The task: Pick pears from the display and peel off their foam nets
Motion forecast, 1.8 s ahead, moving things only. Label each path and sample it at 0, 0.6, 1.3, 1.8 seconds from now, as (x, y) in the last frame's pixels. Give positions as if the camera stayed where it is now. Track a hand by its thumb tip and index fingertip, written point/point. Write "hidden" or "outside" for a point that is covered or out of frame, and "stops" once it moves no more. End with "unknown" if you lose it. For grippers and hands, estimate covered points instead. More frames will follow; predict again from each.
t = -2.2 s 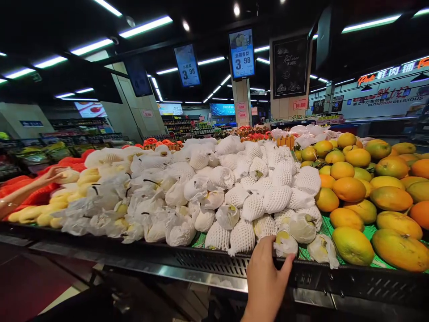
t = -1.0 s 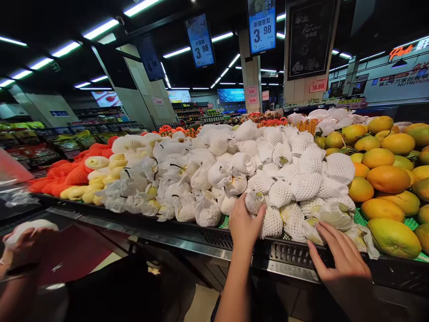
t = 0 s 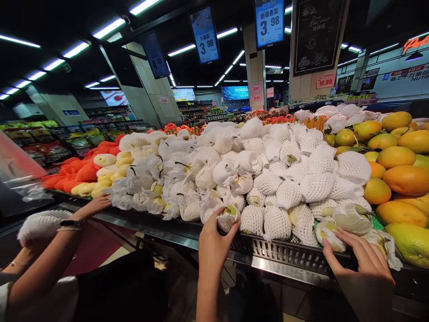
pear in white wrapping: (289, 194) (289, 194) (289, 196) (281, 201)
left hand: (237, 219)/(225, 207) (234, 216)/(204, 205) (291, 204)/(282, 186) (285, 207)/(272, 192)
right hand: (329, 237)/(336, 233) (331, 245)/(344, 239) (333, 247)/(344, 242) (334, 240)/(338, 227)

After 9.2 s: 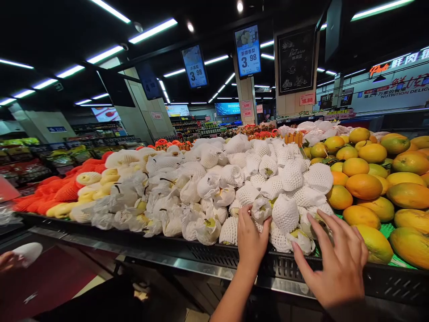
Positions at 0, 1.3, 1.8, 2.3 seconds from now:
pear in white wrapping: (286, 213) (311, 294) (299, 272) (294, 266)
left hand: (265, 218)/(253, 207) (289, 309)/(291, 256) (299, 301)/(280, 248) (292, 298)/(276, 245)

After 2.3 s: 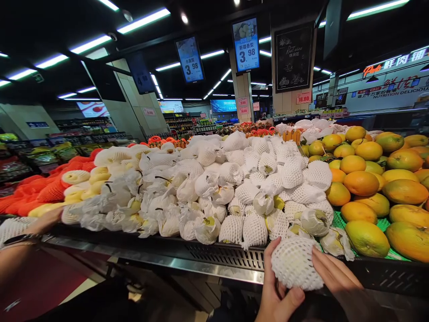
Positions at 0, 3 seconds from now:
pear in white wrapping: (297, 262) (280, 203)
left hand: (296, 294)/(277, 242) (192, 292)/(195, 285)
right hand: (313, 305)/(312, 260) (282, 214)/(282, 195)

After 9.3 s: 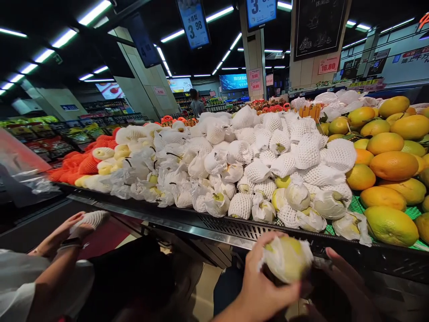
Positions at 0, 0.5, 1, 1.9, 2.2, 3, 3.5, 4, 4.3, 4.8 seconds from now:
pear in white wrapping: (297, 196) (297, 196) (297, 196) (300, 193) (323, 200) (327, 206) (327, 206) (327, 206) (327, 206) hidden
pear in white wrapping: (287, 259) (248, 187) (249, 188) (250, 187) (250, 187) (250, 187) (250, 187) (250, 187) (250, 187) hidden
paper-wrapped pear: (330, 204) (330, 204) (330, 204) (364, 202) (358, 202) (364, 200) (365, 202) (367, 203) (369, 203) (308, 199)
white foam nets: (288, 216) (288, 216) (288, 216) (288, 216) (288, 216) (288, 216) (289, 204) (290, 201) (285, 191) (254, 190)
left hand: (301, 279)/(277, 236) (252, 195)/(244, 178) (250, 195)/(243, 177) (309, 201)/(295, 184) (330, 211)/(318, 187) (281, 204)/(290, 191) (286, 217)/(286, 193) (286, 218)/(283, 197) (284, 204)/(279, 179) (262, 196)/(231, 187)

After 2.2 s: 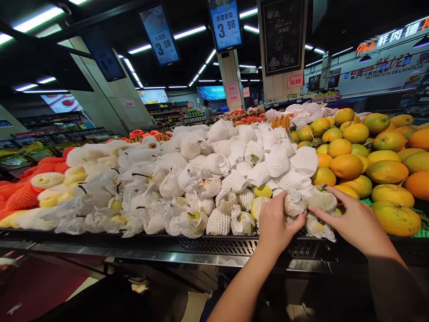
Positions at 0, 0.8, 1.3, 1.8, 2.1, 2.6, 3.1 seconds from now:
paper-wrapped pear: (322, 201) (326, 199) (326, 201) (328, 201) (329, 201) (278, 206) (262, 215)
white foam nets: (265, 222) (265, 222) (266, 212) (266, 209) (258, 201) (223, 206) (182, 245)
left hand: (301, 213)/(288, 193) (258, 213)/(266, 199) (265, 225)/(263, 201) (265, 226)/(261, 206) (262, 212)/(253, 189) (235, 209)/(202, 204) (208, 244)/(157, 252)
right hand: (312, 206)/(322, 187) (317, 203)/(328, 188) (317, 204)/(331, 190) (317, 205)/(331, 190) (319, 205)/(336, 191) (272, 217)/(283, 195) (262, 225)/(264, 206)

